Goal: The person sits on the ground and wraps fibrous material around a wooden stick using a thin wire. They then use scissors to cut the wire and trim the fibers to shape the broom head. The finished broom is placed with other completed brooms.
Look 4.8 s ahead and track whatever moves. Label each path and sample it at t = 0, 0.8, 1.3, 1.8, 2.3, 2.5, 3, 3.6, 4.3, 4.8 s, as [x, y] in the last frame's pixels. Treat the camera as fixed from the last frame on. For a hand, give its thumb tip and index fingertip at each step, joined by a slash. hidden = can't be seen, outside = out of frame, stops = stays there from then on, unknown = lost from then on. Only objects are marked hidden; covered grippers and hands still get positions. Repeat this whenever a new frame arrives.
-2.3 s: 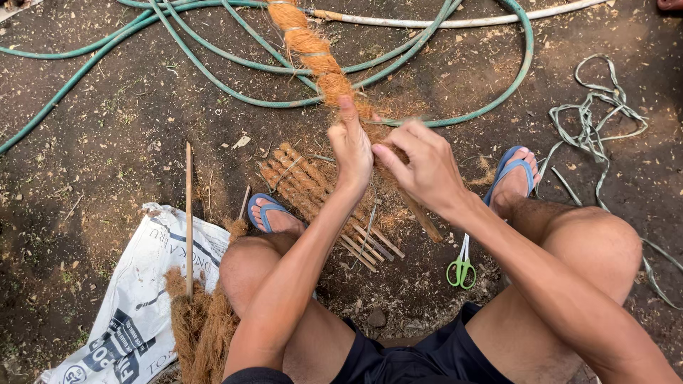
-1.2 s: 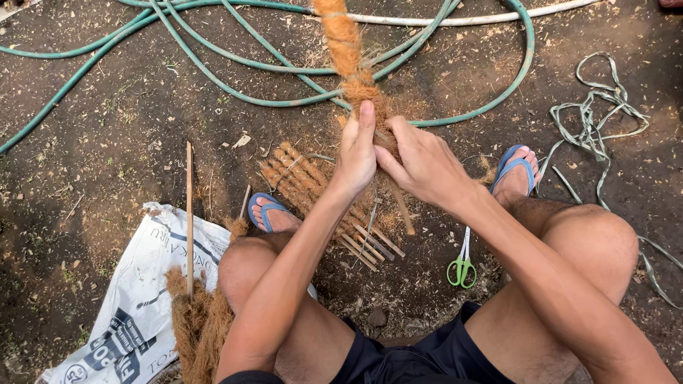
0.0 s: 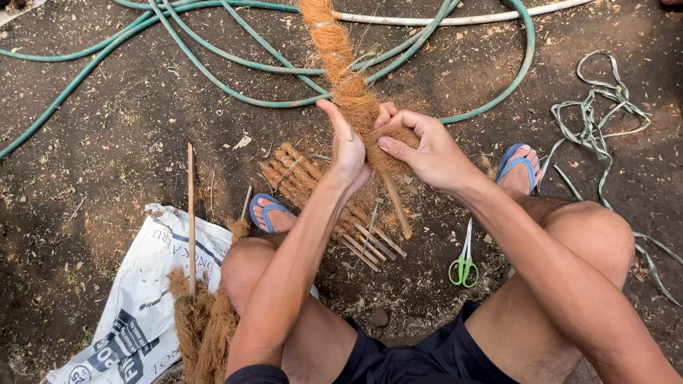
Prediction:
wooden stick wrapped in coconut fiber: [352, 96] [360, 88] [362, 89] [367, 89] [371, 89] [376, 87] [355, 83] [339, 78] [369, 59] [436, 91]
thin green tying wire: hidden [361, 56] [371, 87] [354, 92] [355, 85] [359, 102] [394, 98] [351, 149] [374, 107] [440, 94]
left hand: [317, 104]/[372, 123] [362, 111]/[371, 111] [337, 108]/[380, 112] [331, 107]/[372, 105] [341, 111]/[377, 108] [322, 114]/[367, 107] [372, 124]/[362, 110] [348, 101]/[326, 98] [326, 94]/[325, 81] [376, 125]/[379, 120]
right hand: [378, 145]/[380, 138] [382, 138]/[384, 130] [375, 148]/[393, 126] [380, 138]/[389, 128] [368, 143]/[397, 114] [374, 152]/[400, 107] [438, 94]/[419, 105] [401, 192]/[396, 200] [413, 159]/[426, 170] [483, 89]/[488, 118]

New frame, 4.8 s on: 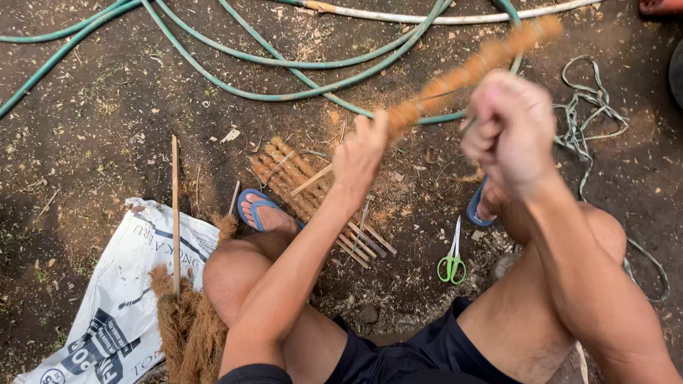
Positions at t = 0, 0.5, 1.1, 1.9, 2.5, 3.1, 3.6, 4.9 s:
wooden stick wrapped in coconut fiber: [432, 96] [459, 155] [372, 74] [335, 68] [516, 180] [463, 127] [420, 184] [363, 84]
thin green tying wire: [443, 96] [451, 128] [378, 142] [396, 96] [427, 170] [430, 157] hidden [389, 133]
left hand: [372, 126]/[375, 121] [424, 159]/[419, 146] [377, 99]/[353, 96] [277, 66]/[333, 114] [402, 139]/[420, 161] [376, 138]/[371, 169] [401, 167]/[381, 188] [377, 119]/[357, 90]
right hand: [485, 93]/[488, 121] [470, 88]/[468, 109] [386, 173]/[399, 187] [433, 110]/[454, 139] [411, 144]/[447, 147] [449, 155]/[443, 140] [403, 162]/[399, 159] [418, 160]/[411, 176]

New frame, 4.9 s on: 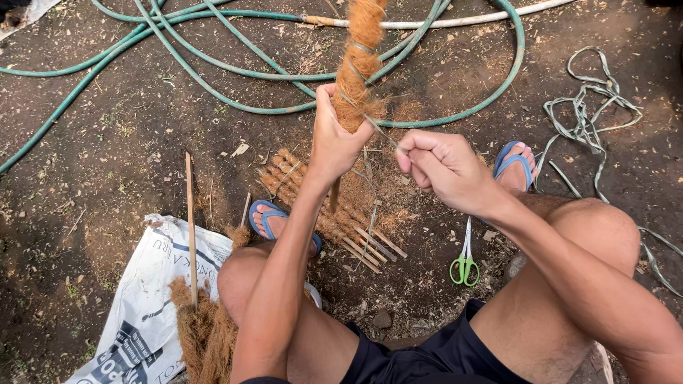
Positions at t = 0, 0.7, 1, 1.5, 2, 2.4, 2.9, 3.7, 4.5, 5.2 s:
wooden stick wrapped in coconut fiber: [353, 83] [341, 80] [350, 79] [321, 82] [320, 87] [321, 88] [313, 90] [324, 80] [297, 93] [301, 79]
thin green tying wire: [380, 130] [373, 122] [375, 122] [364, 130] [376, 139] [377, 146] [361, 141] [374, 122] [368, 130] [368, 128]
left hand: [371, 117]/[348, 90] [363, 124]/[345, 80] [349, 101]/[358, 85] [306, 94]/[343, 101] [299, 106]/[351, 129] [325, 90]/[350, 123] [316, 90]/[350, 112] [349, 93]/[349, 95] [332, 105]/[334, 131] [301, 91]/[333, 87]
right hand: [411, 156]/[406, 172] [403, 138]/[410, 143] [404, 137]/[409, 138] [393, 142]/[396, 146] [406, 123]/[405, 129] [406, 117]/[417, 125] [374, 141]/[407, 162] [383, 112]/[395, 138] [372, 134]/[391, 158] [373, 127]/[386, 154]

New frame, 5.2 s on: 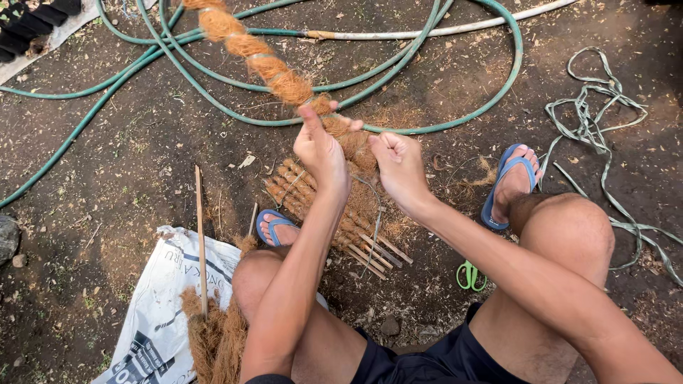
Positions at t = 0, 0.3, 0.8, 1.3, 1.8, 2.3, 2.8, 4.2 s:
wooden stick wrapped in coconut fiber: [301, 96] [301, 103] [339, 96] [337, 97] [326, 100] [326, 100] [325, 102] [352, 113]
thin green tying wire: [367, 139] [368, 138] [371, 143] [369, 134] [377, 135] [383, 136] [378, 131] [371, 157]
left hand: [301, 106]/[332, 102] [336, 127]/[353, 130] [328, 116]/[356, 120] [325, 120]/[360, 124] [348, 115]/[364, 121] [353, 101]/[369, 121] [330, 115]/[370, 127] [340, 137]/[375, 129]
right hand: [372, 137]/[386, 163] [371, 140]/[386, 159] [384, 126]/[396, 155] [372, 145]/[397, 160] [373, 145]/[395, 162] [382, 144]/[405, 170] [385, 129]/[399, 153] [381, 158]/[385, 150]

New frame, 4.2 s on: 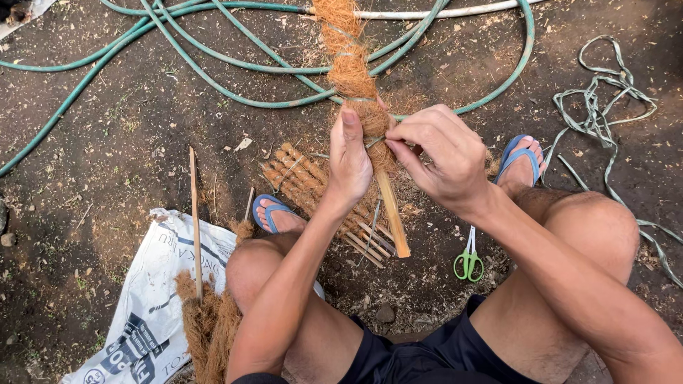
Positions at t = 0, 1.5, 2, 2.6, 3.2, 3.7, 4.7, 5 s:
left hand: [344, 116]/[381, 109] [369, 116]/[360, 102] [374, 115]/[379, 116] [356, 108]/[379, 110] [357, 106]/[366, 114] [361, 110]/[357, 105] [365, 99]/[382, 107] [360, 100]/[379, 106]
right hand: [388, 141]/[394, 132] [398, 137]/[398, 127] [399, 148]/[400, 147] [398, 133]/[398, 122] [387, 139]/[388, 124] [386, 133]/[386, 125] [391, 127]/[394, 118] [390, 129]/[394, 124]

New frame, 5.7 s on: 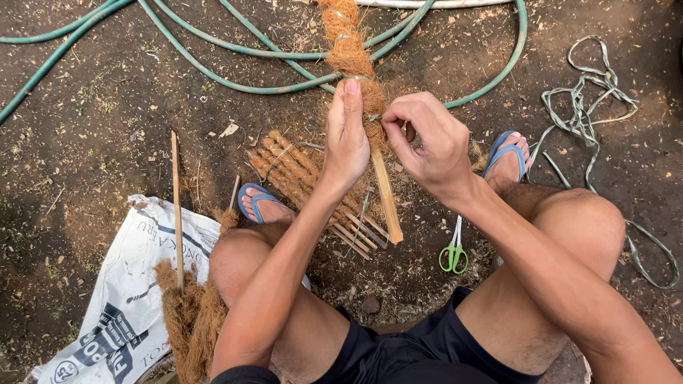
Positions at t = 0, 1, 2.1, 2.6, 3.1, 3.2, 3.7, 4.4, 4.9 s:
left hand: [350, 87]/[372, 93] [356, 91]/[359, 99] [372, 84]/[381, 75] [365, 82]/[372, 88] [371, 84]/[362, 79] [371, 82]/[364, 78] [370, 85]/[373, 86] [375, 89]/[379, 83] [360, 90]/[377, 82]
right hand: [388, 121]/[391, 114] [384, 124]/[385, 113] [425, 100]/[425, 92] [401, 115]/[401, 103] [394, 122]/[391, 105] [395, 122]/[393, 106] [397, 117]/[395, 117] [397, 123]/[397, 125] [389, 126]/[399, 114]

